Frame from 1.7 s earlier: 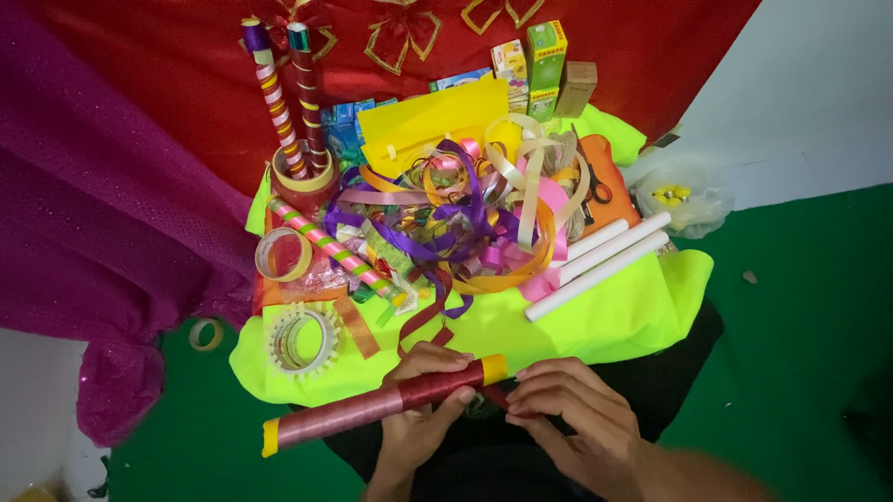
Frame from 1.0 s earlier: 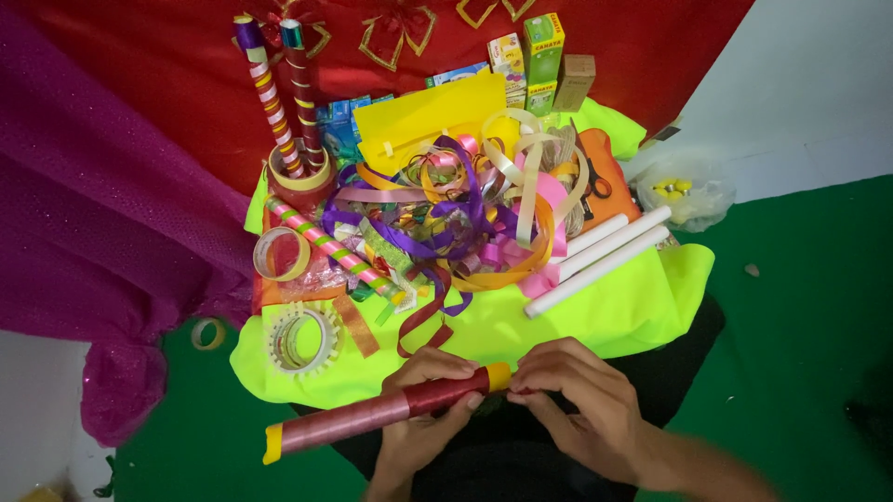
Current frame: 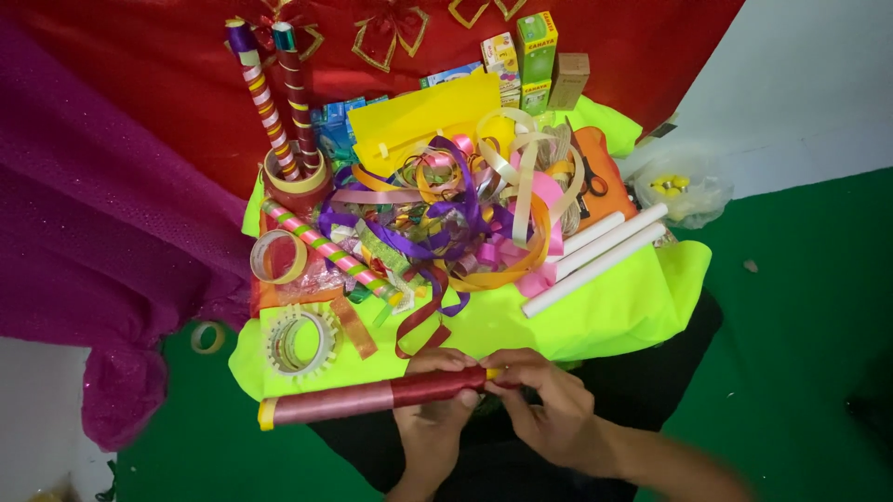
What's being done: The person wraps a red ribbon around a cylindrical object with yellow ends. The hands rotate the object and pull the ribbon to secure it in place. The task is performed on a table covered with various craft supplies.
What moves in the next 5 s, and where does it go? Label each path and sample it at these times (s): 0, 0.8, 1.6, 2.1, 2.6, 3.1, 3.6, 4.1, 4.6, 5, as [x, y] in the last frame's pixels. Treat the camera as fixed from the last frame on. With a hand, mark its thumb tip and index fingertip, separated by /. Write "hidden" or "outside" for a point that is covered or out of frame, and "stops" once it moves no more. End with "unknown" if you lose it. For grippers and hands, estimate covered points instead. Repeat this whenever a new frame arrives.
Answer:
ribbon-covered tube with yellow ends: [381, 396] [383, 421] [377, 398] [375, 427] [372, 425] [372, 407] [378, 395] [385, 368] stops
dark red wrapping ribbon: [440, 385] [447, 401] [441, 392] [442, 408] [444, 409] [434, 398] [436, 386] [435, 369] stops
left hand: [476, 387]/[459, 368] [483, 404]/[466, 385] [480, 401]/[459, 374] [478, 408]/[462, 393] [480, 413]/[466, 393] [478, 399]/[461, 379] [486, 397]/[449, 367] [480, 378]/[441, 353] [478, 377]/[442, 355] [474, 379]/[455, 357]
right hand: [491, 387]/[499, 379] [504, 406]/[508, 396] [494, 403]/[501, 393] [505, 417]/[500, 411] [497, 401]/[497, 399] [487, 402]/[492, 395] [489, 391]/[495, 374] [493, 367]/[496, 349] [485, 375]/[481, 365] [484, 378]/[487, 376]

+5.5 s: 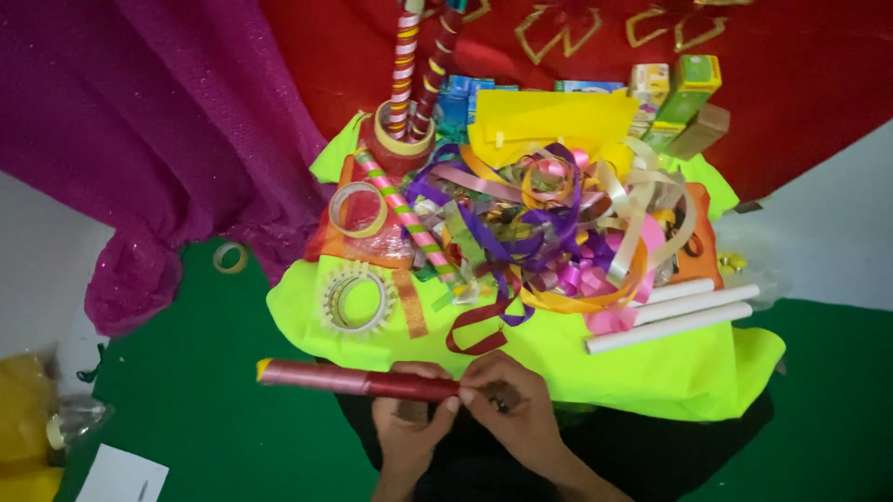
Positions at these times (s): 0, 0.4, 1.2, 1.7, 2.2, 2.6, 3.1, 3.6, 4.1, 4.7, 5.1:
ribbon-covered tube with yellow ends: [363, 382] [275, 391] [291, 376] [309, 381] [328, 395] [329, 396] [331, 396] [335, 401] [344, 424] [365, 440] [377, 431]
dark red wrapping ribbon: [414, 388] [327, 383] [339, 370] [363, 374] [389, 385] [391, 386] [394, 387] [399, 389] [406, 401] [420, 405] [434, 396]
left hand: [459, 395]/[440, 378] [375, 381]/[347, 367] [382, 368]/[361, 353] [410, 375]/[382, 357] [438, 387]/[408, 367] [440, 387]/[411, 366] [443, 386]/[414, 369] [453, 393]/[418, 372] [459, 397]/[424, 380] [469, 392]/[440, 384] [481, 386]/[455, 377]
right hand: [465, 391]/[466, 392] [387, 265]/[381, 259] [378, 260]/[378, 259] [416, 366]/[414, 370] [440, 382]/[438, 381] [440, 384]/[437, 382] [447, 380]/[446, 379] [454, 382]/[452, 381] [456, 381]/[457, 379] [468, 369]/[488, 363] [475, 350]/[501, 357]

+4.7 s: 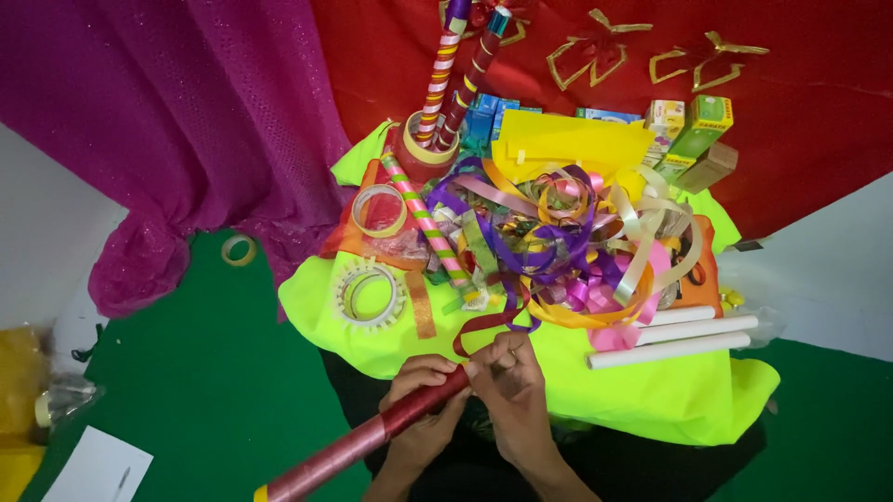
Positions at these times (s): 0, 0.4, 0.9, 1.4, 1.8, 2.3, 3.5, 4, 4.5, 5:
ribbon-covered tube with yellow ends: [368, 435] [380, 427] [379, 428] [393, 430] [401, 422] [413, 411] [406, 397] [403, 391] [406, 394] [415, 401]
dark red wrapping ribbon: [423, 402] [436, 394] [436, 398] [445, 399] [454, 392] [463, 385] [463, 388] [459, 384] [464, 386] [471, 386]
left hand: [470, 390]/[443, 381] [481, 384]/[457, 374] [486, 390]/[457, 380] [495, 388]/[467, 380] [502, 383]/[476, 374] [505, 380]/[484, 370] [508, 392]/[482, 373] [507, 391]/[479, 371] [509, 390]/[484, 369] [516, 389]/[491, 370]
right hand: [470, 368]/[489, 361] [476, 351]/[501, 357] [495, 372]/[488, 379] [489, 366]/[492, 388] [495, 356]/[499, 375] [500, 350]/[510, 376] [514, 369]/[517, 395] [512, 377]/[514, 398] [514, 371]/[515, 394] [515, 364]/[524, 392]

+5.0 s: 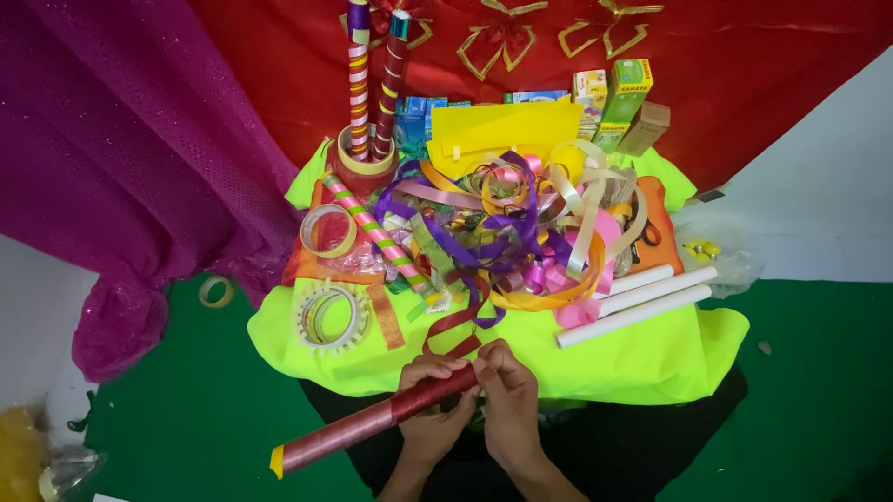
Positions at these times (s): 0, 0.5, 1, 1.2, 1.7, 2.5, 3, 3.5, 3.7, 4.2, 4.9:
ribbon-covered tube with yellow ends: [380, 417] [379, 414] [376, 378] [375, 370] [383, 361] [450, 316] [455, 316] [456, 318] [454, 322] [453, 325] [451, 331]
dark red wrapping ribbon: [434, 392] [433, 392] [427, 372] [422, 367] [434, 364] [475, 358] [475, 358] [472, 362] [470, 364] [470, 369] [467, 376]
left hand: [479, 386]/[448, 372] [478, 388]/[449, 375] [475, 379]/[444, 355] [472, 377]/[441, 353] [480, 376]/[457, 349] [462, 338]/[462, 317] [462, 337]/[466, 321] [453, 333]/[469, 313] [448, 334]/[476, 325] [449, 337]/[473, 333] [443, 345]/[476, 346]
right hand: [477, 361]/[489, 387] [477, 362]/[489, 391] [497, 355]/[468, 365] [488, 376]/[489, 360] [470, 379]/[477, 363] [485, 384]/[482, 376] [485, 388]/[480, 372] [483, 391]/[476, 380] [481, 396]/[476, 381] [478, 402]/[475, 390] [478, 406]/[471, 399]

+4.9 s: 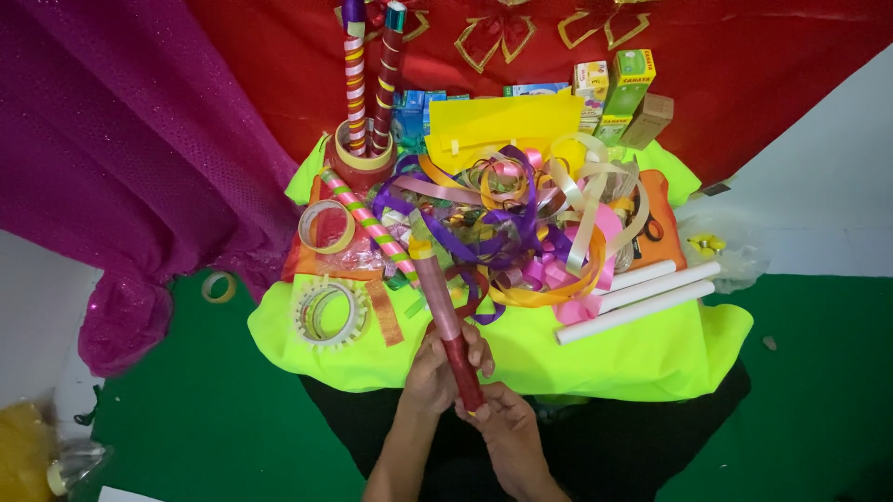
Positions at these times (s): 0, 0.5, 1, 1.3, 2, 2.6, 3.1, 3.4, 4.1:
ribbon-covered tube with yellow ends: [448, 328] [460, 324] [451, 333] [451, 333] [447, 329] [450, 321] [447, 321] [444, 319] [419, 333]
dark red wrapping ribbon: [465, 374] [475, 369] [479, 373] [479, 373] [474, 369] [469, 365] [467, 363] [465, 361] [437, 376]
left hand: [440, 342]/[472, 343] [452, 337]/[475, 313] [454, 354]/[471, 321] [453, 349]/[472, 318] [438, 346]/[468, 318] [445, 334]/[455, 313] [454, 337]/[444, 306] [449, 335]/[430, 306] [403, 308]/[430, 310]
right hand: [476, 404]/[468, 396] [480, 404]/[487, 391] [478, 407]/[503, 392] [479, 406]/[503, 395] [480, 406]/[498, 390] [476, 399]/[474, 385] [475, 395]/[473, 380] [471, 393]/[472, 378] [502, 328]/[493, 314]

